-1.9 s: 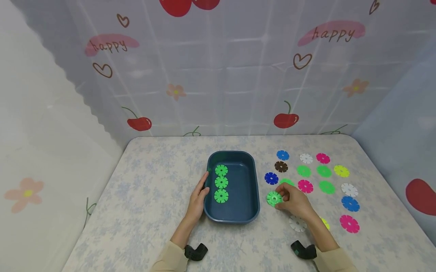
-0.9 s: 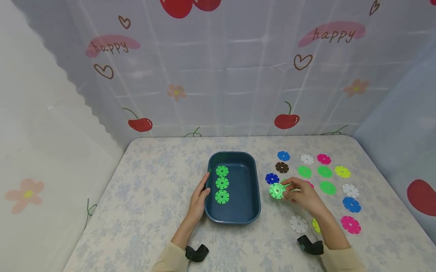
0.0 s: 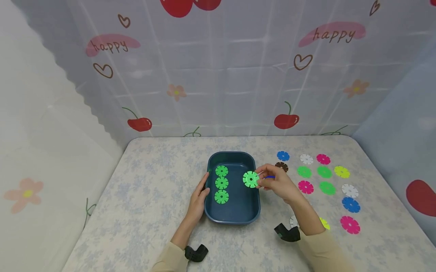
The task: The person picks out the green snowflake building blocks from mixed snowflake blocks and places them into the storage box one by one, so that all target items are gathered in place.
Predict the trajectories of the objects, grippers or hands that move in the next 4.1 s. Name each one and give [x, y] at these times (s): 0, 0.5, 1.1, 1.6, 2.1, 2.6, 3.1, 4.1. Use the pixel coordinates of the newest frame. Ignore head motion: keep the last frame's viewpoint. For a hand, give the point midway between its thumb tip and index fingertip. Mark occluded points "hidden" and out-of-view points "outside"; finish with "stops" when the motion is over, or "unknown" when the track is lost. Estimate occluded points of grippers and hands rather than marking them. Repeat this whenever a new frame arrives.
green snowflake block: [251, 179] [229, 189] [224, 204] [222, 213] stops
right hand: [258, 177] [236, 187] [230, 201] [230, 208] [229, 207] [229, 206] [234, 195] [293, 175]

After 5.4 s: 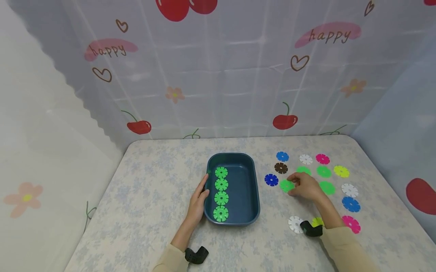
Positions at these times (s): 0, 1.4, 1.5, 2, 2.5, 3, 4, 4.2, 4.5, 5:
green snowflake block: [287, 186] [269, 166] [263, 163] [237, 164] [235, 169] [229, 169] [229, 189] [232, 197] [235, 206] [236, 211]
right hand: [290, 187] [277, 164] [271, 161] [245, 162] [241, 167] [235, 167] [232, 183] [233, 192] [236, 200] [236, 205]

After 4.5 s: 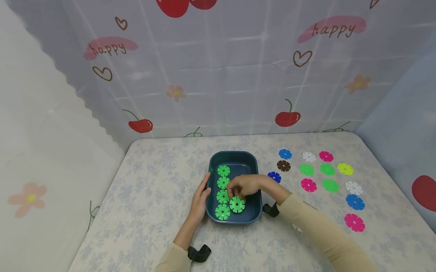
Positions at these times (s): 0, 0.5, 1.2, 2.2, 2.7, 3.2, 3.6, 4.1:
right hand: [238, 199] [239, 204] [239, 204] [251, 181] [314, 165] [339, 177] [336, 182] [334, 186]

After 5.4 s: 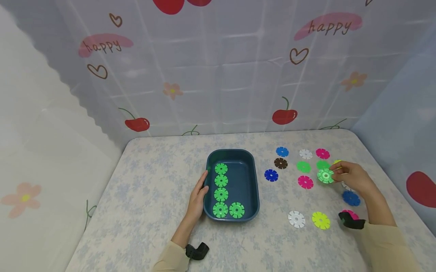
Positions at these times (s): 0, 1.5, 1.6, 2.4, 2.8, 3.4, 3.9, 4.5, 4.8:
green snowflake block: [326, 176] [235, 179] [234, 180] [235, 191] [236, 194] stops
right hand: [332, 172] [238, 174] [237, 175] [238, 184] [238, 187] [238, 189] [239, 188] [254, 169] [286, 159]

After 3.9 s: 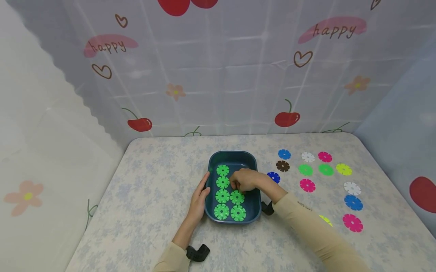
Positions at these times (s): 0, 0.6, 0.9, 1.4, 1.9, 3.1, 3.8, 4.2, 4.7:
green snowflake block: [306, 169] [306, 169] [306, 169] [306, 169] [306, 169] [306, 169] [304, 165] [286, 153] [250, 159]
right hand: [240, 189] [257, 171] [288, 162] [312, 157] [312, 163] [309, 169] [310, 162] [291, 151] [254, 155]

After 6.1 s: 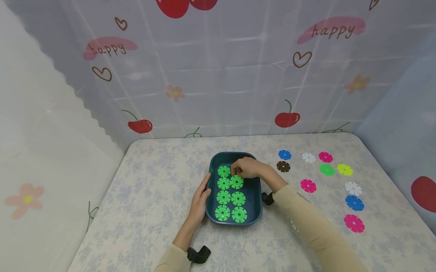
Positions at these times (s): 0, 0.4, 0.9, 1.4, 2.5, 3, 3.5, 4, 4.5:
right hand: [239, 175] [239, 176] [239, 176] [240, 176] [276, 163] [328, 157] [333, 167] [331, 169] [331, 170]

